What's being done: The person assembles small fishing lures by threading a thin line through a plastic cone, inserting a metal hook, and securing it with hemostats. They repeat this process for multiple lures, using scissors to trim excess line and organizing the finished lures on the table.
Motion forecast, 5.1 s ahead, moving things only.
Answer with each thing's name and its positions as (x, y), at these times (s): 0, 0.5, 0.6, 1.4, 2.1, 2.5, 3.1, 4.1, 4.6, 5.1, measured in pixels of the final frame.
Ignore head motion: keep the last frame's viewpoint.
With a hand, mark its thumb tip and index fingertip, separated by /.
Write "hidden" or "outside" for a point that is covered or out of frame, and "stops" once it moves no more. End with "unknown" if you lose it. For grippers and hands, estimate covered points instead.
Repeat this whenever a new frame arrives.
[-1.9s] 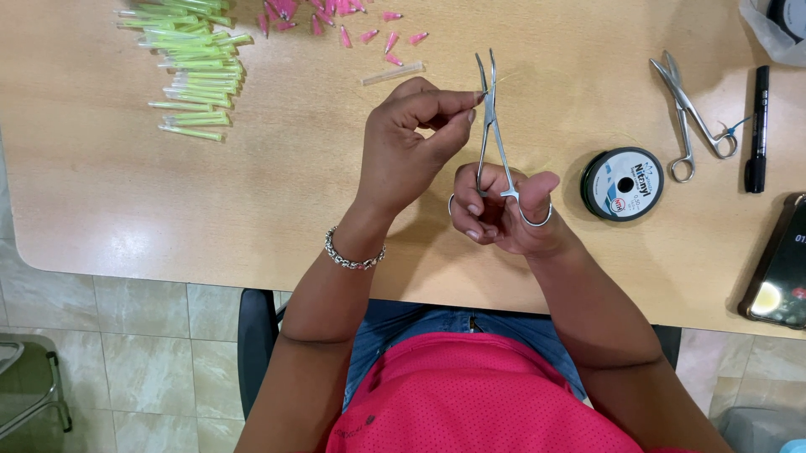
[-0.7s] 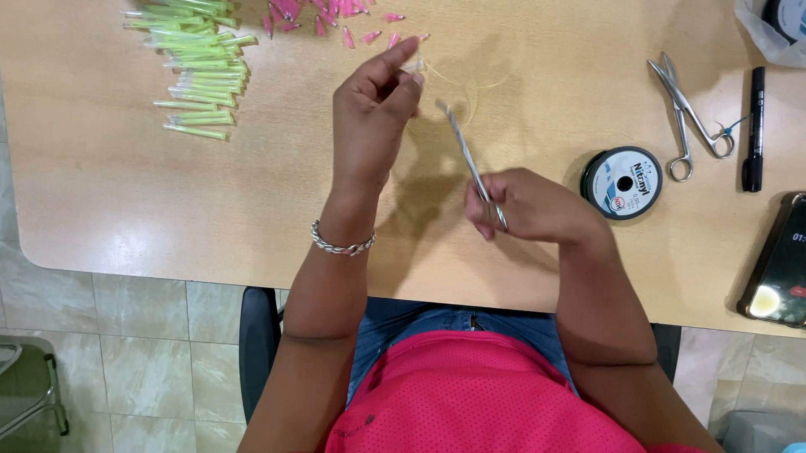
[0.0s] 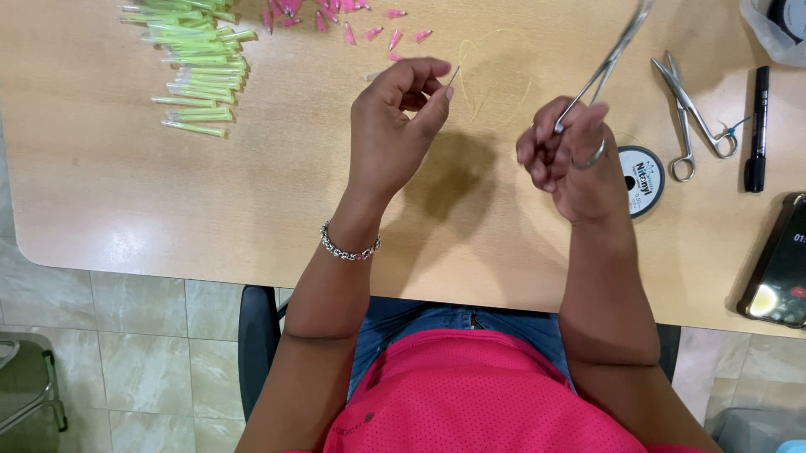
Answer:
curved steel hemostat: (601, 78) (608, 82) (693, 67) (490, 143) (483, 140) (480, 140) (479, 141) (479, 143) (482, 171) (523, 183)
thin metal needle with yellow line: (453, 77) (485, 101) (481, 98) (461, 77) (455, 73) (455, 73) (451, 73) (452, 77) (414, 49) (488, 95)
left hand: (446, 93)/(449, 72) (471, 115)/(485, 95) (465, 108)/(480, 93) (446, 93)/(457, 79) (443, 92)/(456, 78) (442, 96)/(454, 80) (439, 95)/(453, 80) (443, 97)/(455, 84) (405, 60)/(404, 49) (481, 103)/(482, 94)
right hand: (608, 109)/(546, 135) (526, 116)/(530, 117) (604, 74)/(629, 69) (476, 208)/(494, 203) (461, 198)/(482, 206) (457, 199)/(477, 203) (453, 194)/(474, 203) (455, 199)/(478, 204) (494, 228)/(517, 172) (508, 140)/(522, 126)

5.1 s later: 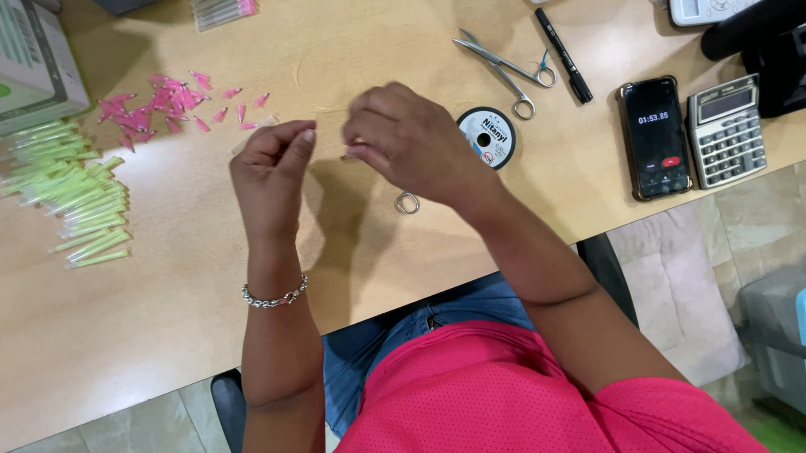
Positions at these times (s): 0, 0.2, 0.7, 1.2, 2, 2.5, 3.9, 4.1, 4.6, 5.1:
thin metal needle with yellow line: (317, 123) (324, 131) (337, 133) (340, 136) (338, 139) (337, 135) (316, 123) (358, 145) (339, 121) (332, 140)
left hand: (315, 132)/(313, 125) (320, 137)/(323, 136) (330, 140)/(337, 138) (332, 146)/(337, 143) (337, 152)/(342, 160) (338, 155)/(334, 120) (323, 142)/(310, 100) (357, 169)/(362, 137) (337, 139)/(342, 123) (346, 159)/(326, 128)
right hand: (347, 151)/(349, 135) (334, 121)/(328, 123) (349, 114)/(346, 126) (371, 119)/(344, 128) (346, 119)/(339, 121) (345, 126)/(340, 133) (333, 144)/(339, 146) (354, 104)/(354, 112) (349, 125)/(351, 128) (340, 144)/(328, 128)

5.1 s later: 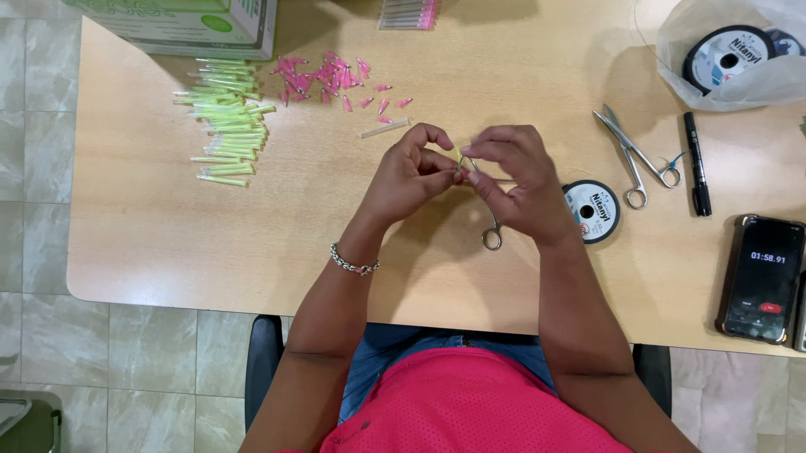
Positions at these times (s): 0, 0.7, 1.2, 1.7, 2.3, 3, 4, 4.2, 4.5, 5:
clear plastic needle cap: (384, 128) (384, 128) (384, 128) (384, 128) (384, 128) (384, 128) (384, 128) (384, 128) (384, 128) (426, 147)
thin metal needle with yellow line: (460, 161) (452, 179) (451, 181) (409, 209) (407, 212) (436, 187) (436, 183) (441, 175) (461, 159) (463, 155)
left hand: (460, 180)/(454, 148) (455, 190)/(452, 174) (445, 190)/(441, 183) (417, 212)/(420, 214) (407, 216)/(407, 211) (316, 246)/(297, 207) (89, 372)/(70, 380) (112, 302)/(113, 303) (385, 149)/(379, 131) (427, 148)/(431, 140)
right hand: (469, 168)/(467, 152) (458, 173)/(461, 173) (458, 176)/(465, 179) (415, 221)/(397, 199) (410, 213)/(403, 211) (437, 180)/(442, 180) (442, 175)/(444, 178) (450, 168)/(451, 169) (467, 153)/(471, 154) (471, 148)/(474, 151)

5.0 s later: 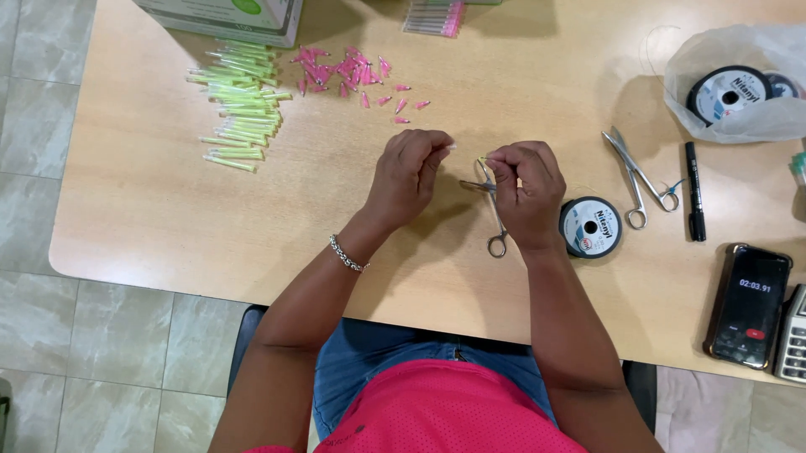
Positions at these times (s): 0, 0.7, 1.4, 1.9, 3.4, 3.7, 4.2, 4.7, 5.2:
clear plastic needle cap: (445, 148) (457, 163) (442, 171) (442, 171) (452, 161) (446, 166) (448, 185) (442, 185) (440, 185)
thin metal needle with yellow line: (482, 159) (468, 162) (464, 172) (462, 172) (466, 160) (466, 165) (460, 186) stops
left hand: (445, 149)/(450, 142) (456, 163)/(465, 160) (460, 171)/(459, 171) (459, 168)/(463, 166) (448, 160)/(464, 150) (455, 165)/(459, 162) (453, 185)/(454, 189) (459, 186)/(459, 186) (456, 185)/(459, 181)
right hand: (491, 153)/(493, 156) (476, 159)/(478, 162) (471, 165)/(472, 168) (469, 165)/(469, 168) (471, 166)/(476, 151) (454, 184)/(473, 138) (459, 188)/(463, 173) (455, 188)/(460, 177) (458, 176)/(462, 177)

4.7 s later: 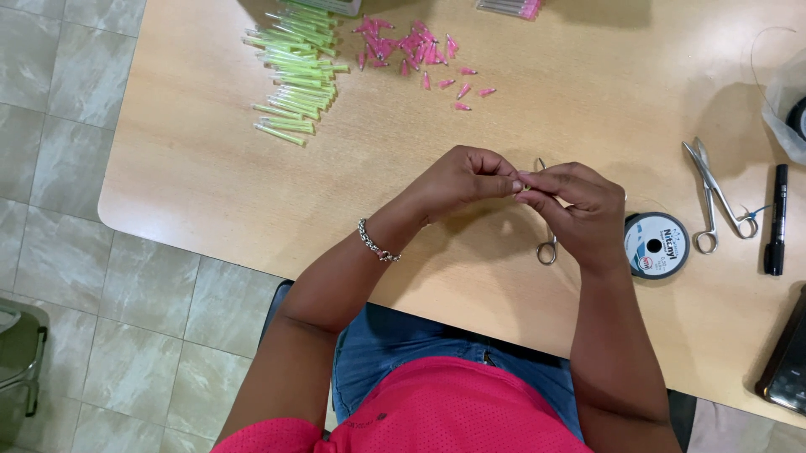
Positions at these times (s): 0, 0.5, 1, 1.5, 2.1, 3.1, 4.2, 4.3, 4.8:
clear plastic needle cap: hidden hidden hidden hidden hidden (537, 146) (482, 140) (483, 140) (475, 140)
needle with pink hub: hidden hidden hidden hidden hidden (548, 141) (507, 178) stops
left hand: (523, 188)/(521, 188) (518, 186)/(521, 182) (515, 168)/(528, 160) (329, 97)/(350, 82) (272, 92)/(284, 73) (533, 157)/(536, 146) (476, 140)/(483, 125) (476, 143)/(483, 125) (504, 151)/(506, 136)
right hand: (518, 190)/(526, 179) (523, 178)/(528, 179) (529, 166)/(529, 163) (542, 170)/(534, 160) (517, 55)/(506, 36) (555, 143)/(556, 139) (518, 153)/(517, 148) (518, 148)/(518, 142) (614, 262)/(679, 212)

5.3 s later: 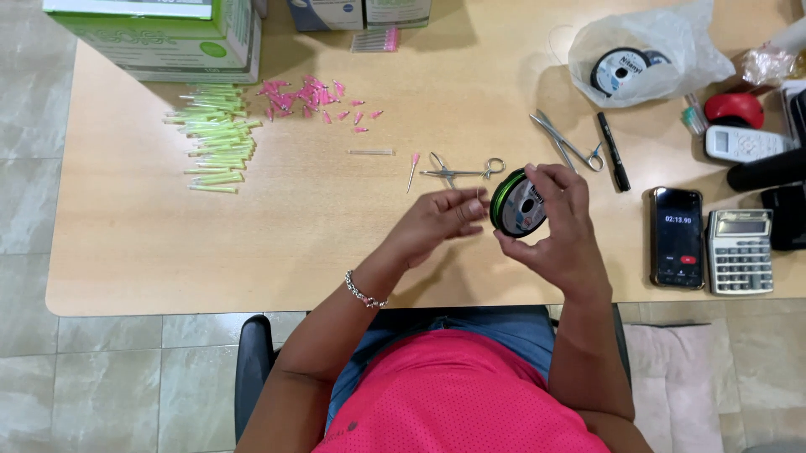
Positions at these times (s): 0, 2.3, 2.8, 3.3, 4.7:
steel scissors: (564, 141) (564, 141) (564, 141) (564, 141) (566, 193)
black spool of fishing line: (520, 204) (546, 231) (543, 220) (545, 223) (543, 192)
right hand: (500, 230)/(531, 166) (516, 218)/(512, 215) (515, 200)/(509, 198) (522, 205)/(522, 203) (557, 210)/(558, 216)

